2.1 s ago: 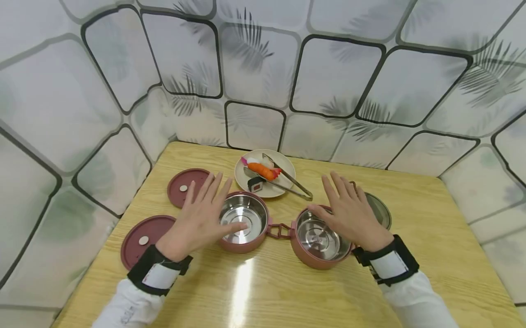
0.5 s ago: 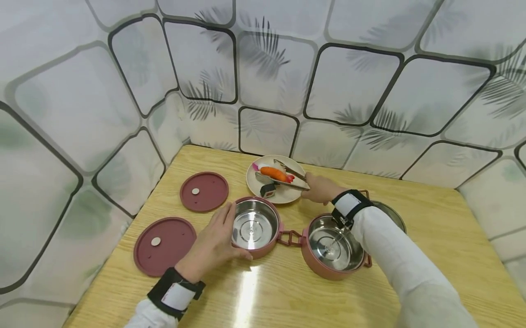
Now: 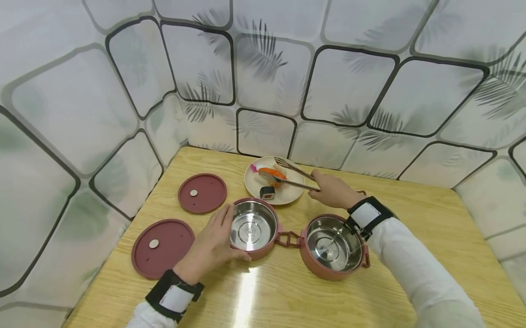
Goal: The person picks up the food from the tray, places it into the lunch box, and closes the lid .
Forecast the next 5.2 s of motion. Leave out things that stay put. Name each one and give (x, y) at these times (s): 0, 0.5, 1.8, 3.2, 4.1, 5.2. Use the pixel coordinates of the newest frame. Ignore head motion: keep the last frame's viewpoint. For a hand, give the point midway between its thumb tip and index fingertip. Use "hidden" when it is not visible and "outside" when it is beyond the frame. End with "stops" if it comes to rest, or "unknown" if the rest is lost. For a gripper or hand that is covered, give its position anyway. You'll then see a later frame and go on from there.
metal tongs: (299, 178) (298, 180) (285, 221) (281, 229) (315, 179) (314, 175)
orange toy sausage: (272, 173) (272, 174) (252, 221) (248, 238) stops
right hand: (308, 186) (307, 187) (302, 222) (296, 233) (324, 188) (324, 184)

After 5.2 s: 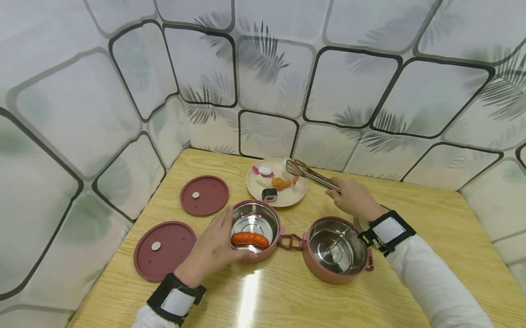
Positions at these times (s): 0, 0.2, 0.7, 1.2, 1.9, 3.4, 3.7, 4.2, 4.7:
metal tongs: (316, 177) (314, 177) (297, 194) (287, 218) (280, 225) (286, 182) (282, 183) (278, 183) (284, 174)
shrimp sushi with pink tail: (292, 171) (287, 171) (266, 194) (258, 223) (250, 227) stops
pale white toy food strip: (261, 183) (261, 183) (261, 183) (261, 183) (261, 183) (261, 183) (261, 183) (261, 182) (260, 172)
right hand: (326, 186) (325, 186) (314, 200) (305, 220) (296, 226) (299, 192) (296, 192) (292, 192) (299, 186)

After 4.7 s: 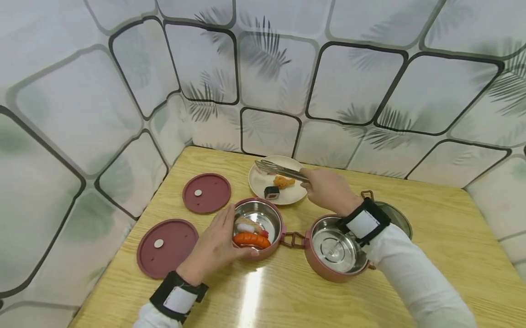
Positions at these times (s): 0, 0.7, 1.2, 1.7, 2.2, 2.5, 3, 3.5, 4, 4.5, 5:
metal tongs: (286, 172) (296, 195) (289, 217) (284, 214) (285, 216) (303, 204) (327, 192) (328, 190) (318, 188) (309, 187) (318, 184)
pale white toy food strip: (262, 170) (259, 194) (256, 218) (255, 211) (254, 216) stops
toy fried chicken drumstick: (284, 182) (284, 182) (284, 182) (284, 182) (284, 182) (284, 182) (284, 182) (284, 182) (284, 182) (285, 181) (294, 175)
left hand: (245, 225) (246, 225) (245, 225) (245, 225) (245, 225) (246, 225) (257, 224) (308, 232) (330, 247) (327, 243) (327, 243)
right hand: (301, 184) (313, 203) (308, 221) (299, 222) (301, 223) (315, 211) (344, 202) (344, 199) (333, 195) (323, 194) (335, 193)

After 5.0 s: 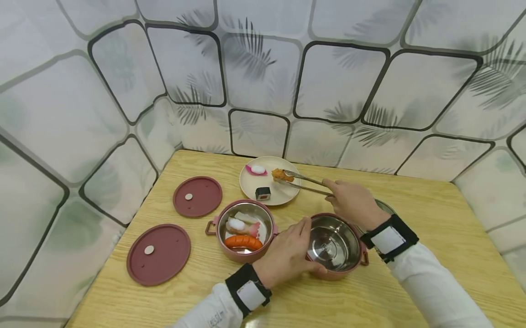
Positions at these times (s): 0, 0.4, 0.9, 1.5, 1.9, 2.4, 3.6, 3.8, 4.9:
metal tongs: (307, 183) (336, 184) (379, 216) (366, 254) (360, 260) (367, 256) (293, 192) (291, 193) (345, 192)
toy fried chicken drumstick: (282, 175) (306, 171) (332, 196) (321, 239) (316, 245) (317, 250) stops
black maki sushi roll: (263, 193) (263, 193) (263, 193) (263, 193) (263, 193) (263, 193) (263, 193) (262, 192) (301, 181)
right hand: (324, 192) (356, 195) (400, 226) (383, 263) (375, 270) (384, 264) (307, 195) (303, 195) (366, 201)

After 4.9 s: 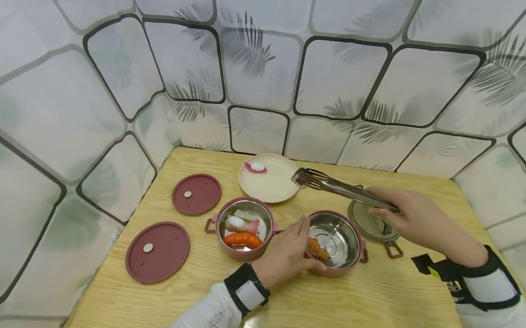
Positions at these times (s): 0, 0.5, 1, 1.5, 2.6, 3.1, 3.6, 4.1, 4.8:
metal tongs: (345, 190) (392, 225) (377, 247) (368, 252) (363, 219) (326, 185) (294, 173) (280, 169) (285, 167)
black maki sushi roll: (301, 179) (333, 208) (327, 236) (322, 239) stops
right hand: (366, 199) (412, 234) (391, 257) (382, 263) (384, 230) (343, 193) (307, 178) (291, 174) (300, 174)

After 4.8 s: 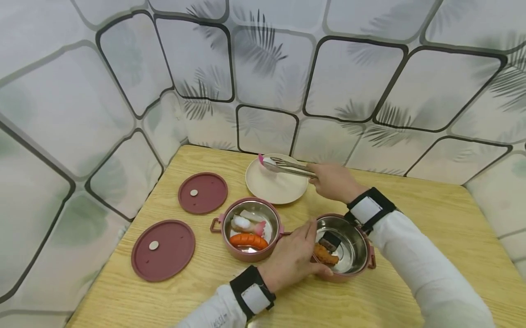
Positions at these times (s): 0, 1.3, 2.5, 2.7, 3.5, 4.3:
metal tongs: (293, 169) (397, 251) (397, 260) (395, 250) (331, 191) (300, 186)
magenta and white sushi: (269, 163) (350, 227) (352, 250) stops
right hand: (309, 176) (418, 268) (416, 278) (407, 265) (347, 199) (314, 194)

